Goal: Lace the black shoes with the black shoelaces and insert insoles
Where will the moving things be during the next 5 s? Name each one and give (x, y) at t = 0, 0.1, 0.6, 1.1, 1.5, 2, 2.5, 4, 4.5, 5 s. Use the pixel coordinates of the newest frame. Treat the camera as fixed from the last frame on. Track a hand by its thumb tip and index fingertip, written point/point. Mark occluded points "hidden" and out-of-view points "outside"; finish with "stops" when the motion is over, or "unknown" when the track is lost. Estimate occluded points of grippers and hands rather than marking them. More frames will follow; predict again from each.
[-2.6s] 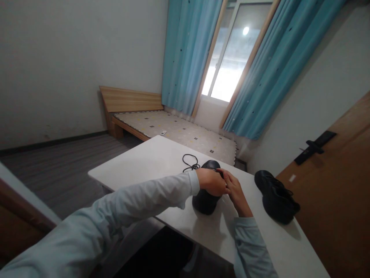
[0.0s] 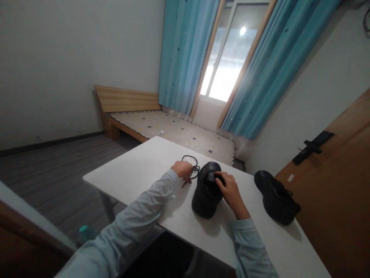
black shoelace: (194, 168) (194, 168) (191, 171) (193, 168) (190, 169) (191, 169) (189, 168) (185, 161) (186, 161) (186, 164)
left hand: (190, 185)/(185, 180) (189, 184)/(187, 179) (201, 163)/(202, 161) (206, 159)/(205, 156) (203, 161)/(202, 161) (201, 162)/(202, 162) (201, 166)/(202, 166) (205, 166)/(206, 167) (209, 166)/(209, 164) (212, 166)/(213, 168)
right hand: (217, 179)/(213, 174) (217, 179)/(214, 172) (215, 178)/(213, 167) (209, 169)/(214, 165) (211, 174)/(212, 167) (211, 174)/(212, 168) (212, 170)/(212, 169) (212, 169)/(211, 171) (213, 168)/(212, 168) (217, 165)/(217, 166)

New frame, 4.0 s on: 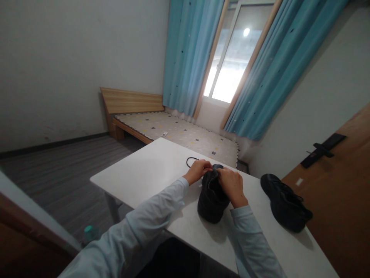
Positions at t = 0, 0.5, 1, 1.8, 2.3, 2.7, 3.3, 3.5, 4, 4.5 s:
black shoelace: (192, 164) (193, 164) (193, 168) (202, 169) (195, 168) (195, 168) (196, 168) (195, 168) (199, 169) (200, 169)
left hand: (211, 170)/(212, 170) (216, 170)/(216, 167) (220, 169)/(220, 171) (221, 154)/(221, 157) (228, 177)/(229, 176) (228, 177)/(229, 176) (230, 177)/(229, 176) (230, 176)/(229, 175) (214, 159)/(214, 161) (192, 165)/(194, 165)
right hand: (219, 173)/(218, 175) (221, 172)/(219, 172) (225, 169)/(224, 170) (232, 177)/(233, 174) (234, 179)/(233, 177) (234, 179)/(233, 176) (229, 177)/(231, 182) (230, 177)/(232, 182) (232, 176)/(235, 180) (239, 173)/(240, 177)

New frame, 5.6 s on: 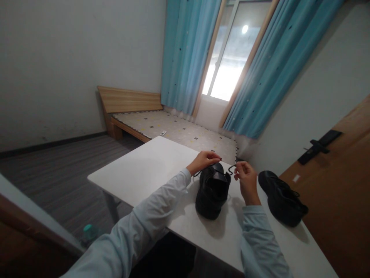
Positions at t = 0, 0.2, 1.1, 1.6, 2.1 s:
black shoelace: (216, 166) (219, 167) (222, 168) (222, 165) (225, 162)
left hand: (221, 161)/(221, 160) (224, 165)/(223, 163) (226, 170)/(225, 169) (225, 163)/(223, 164) (226, 154)/(224, 154)

